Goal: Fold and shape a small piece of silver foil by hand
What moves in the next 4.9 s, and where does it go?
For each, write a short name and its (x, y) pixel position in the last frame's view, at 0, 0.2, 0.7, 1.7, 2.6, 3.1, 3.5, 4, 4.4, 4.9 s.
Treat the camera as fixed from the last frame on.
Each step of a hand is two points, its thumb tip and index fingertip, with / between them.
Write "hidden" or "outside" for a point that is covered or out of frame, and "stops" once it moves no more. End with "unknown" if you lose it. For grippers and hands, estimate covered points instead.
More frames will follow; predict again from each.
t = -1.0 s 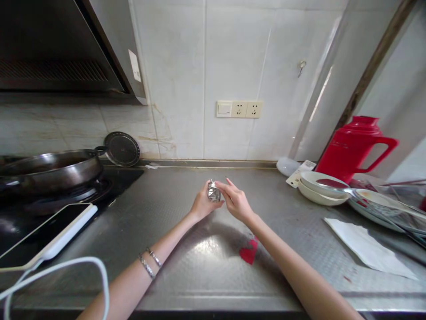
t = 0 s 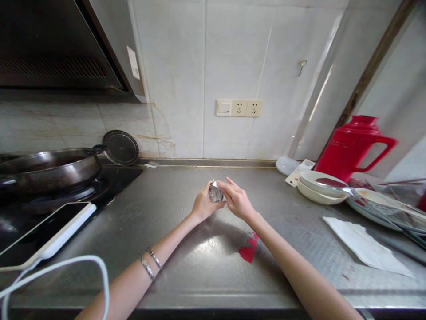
left hand: (225, 203)/(217, 184) (223, 201)/(217, 185) (222, 198)/(214, 183) (226, 204)/(220, 187) (220, 195)/(214, 186) (222, 199)/(217, 189) (220, 194)/(214, 188) (226, 196)/(221, 190) (224, 192)/(221, 192) (224, 192)/(223, 192)
right hand: (225, 192)/(214, 184) (225, 194)/(213, 186) (224, 197)/(212, 189) (223, 197)/(210, 191) (229, 184)/(222, 178) (224, 193)/(215, 186) (221, 195)/(212, 191) (226, 184)/(218, 181) (221, 205)/(214, 181) (214, 204)/(216, 181)

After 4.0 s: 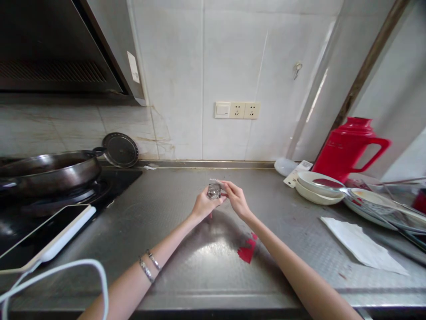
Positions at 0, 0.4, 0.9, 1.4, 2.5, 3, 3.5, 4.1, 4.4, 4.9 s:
small white wipe: (216, 182) (213, 182) (216, 182) (221, 180) (217, 185) (207, 194) (222, 181) (214, 185) (208, 192) (219, 184)
left hand: (224, 197)/(220, 191) (222, 194)/(220, 193) (223, 193)/(222, 193) (225, 208)/(211, 176) (227, 211)/(218, 186) (221, 204)/(212, 184) (224, 207)/(213, 184) (224, 206)/(214, 184) (220, 201)/(210, 182) (226, 212)/(218, 184)
right hand: (224, 185)/(217, 182) (219, 206)/(213, 183) (213, 206)/(214, 183) (215, 195)/(217, 180) (222, 188)/(215, 185) (215, 202)/(205, 196) (230, 183)/(223, 178) (222, 193)/(213, 187) (217, 203)/(207, 196) (225, 187)/(218, 184)

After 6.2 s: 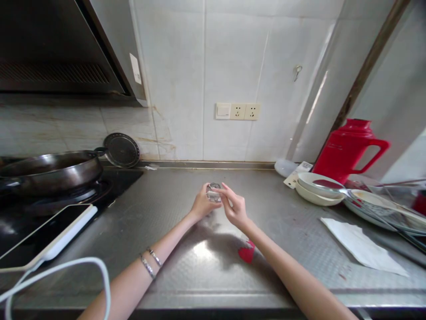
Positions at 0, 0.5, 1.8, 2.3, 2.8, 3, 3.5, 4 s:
small white wipe: (212, 194) (217, 180) (221, 178) (212, 187) (207, 192) (220, 183) stops
right hand: (223, 196)/(213, 192) (224, 188)/(218, 183) (229, 188)/(221, 180) (222, 197)/(210, 190) (217, 202)/(205, 196) (227, 188)/(219, 183) (224, 194)/(216, 181) (214, 206)/(216, 180)

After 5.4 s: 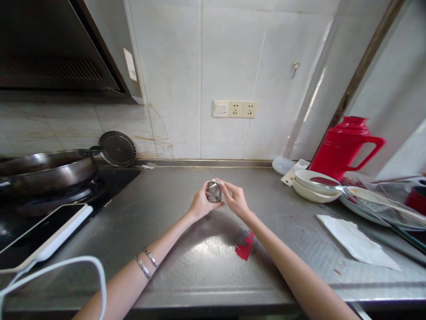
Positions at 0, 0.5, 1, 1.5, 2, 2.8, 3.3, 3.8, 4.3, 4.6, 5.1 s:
small silver foil-covered cylinder: (213, 192) (211, 191) (208, 188) (216, 194) (214, 195) (213, 191) (212, 192) (210, 189) (212, 190) (210, 190) (210, 184)
small white wipe: (216, 181) (212, 182) (218, 186) (218, 182) (211, 186) (220, 180) (211, 185) (209, 187) (213, 180) (209, 182) (202, 195)
left hand: (225, 204)/(214, 183) (223, 200)/(213, 183) (218, 198)/(208, 181) (225, 207)/(217, 184) (224, 206)/(219, 187) (224, 202)/(213, 184) (219, 199)/(215, 185) (220, 195)/(214, 186) (223, 200)/(216, 183) (220, 197)/(216, 183) (214, 191)/(211, 183)
right hand: (221, 186)/(214, 182) (219, 190)/(211, 184) (226, 185)/(217, 186) (221, 186)/(215, 183) (216, 197)/(208, 192) (225, 182)/(219, 179) (214, 196)/(207, 190) (218, 195)/(210, 189) (219, 192)/(210, 183) (215, 197)/(205, 188) (207, 205)/(197, 199)

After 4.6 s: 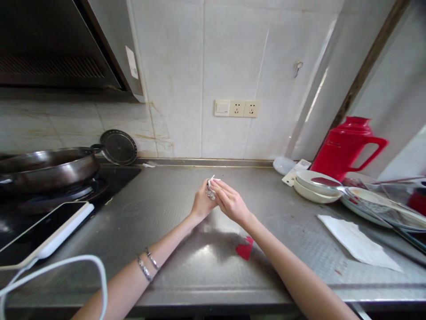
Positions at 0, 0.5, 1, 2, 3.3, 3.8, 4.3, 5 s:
small white wipe: (211, 181) (204, 195) (219, 177) (209, 190) (215, 180) (221, 180) (221, 180) (218, 180)
left hand: (221, 196)/(217, 182) (215, 190)/(213, 182) (225, 197)/(217, 182) unknown
right hand: (217, 196)/(207, 188) (209, 204)/(199, 199) (226, 186)/(217, 179) (218, 197)/(209, 191) (212, 202)/(214, 179) (212, 195)/(213, 181) (223, 181)/(216, 184) (224, 187)/(216, 181)

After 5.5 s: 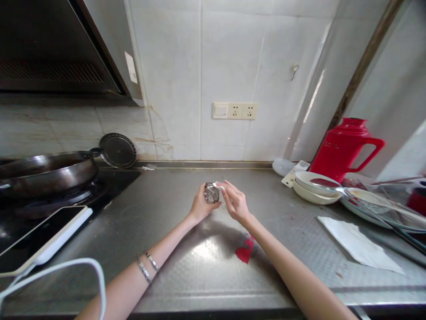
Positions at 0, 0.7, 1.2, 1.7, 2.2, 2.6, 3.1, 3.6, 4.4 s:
small white wipe: (216, 185) (213, 186) (211, 188) (209, 192) (221, 182) (213, 185) (210, 189) (224, 178) (205, 195)
right hand: (223, 192)/(214, 187) (218, 193)/(210, 188) (216, 198)/(207, 193) (215, 200)/(206, 198) (224, 186)/(217, 182) (219, 196)/(210, 188) (215, 201)/(206, 195) (229, 186)/(222, 177) (214, 202)/(204, 195)

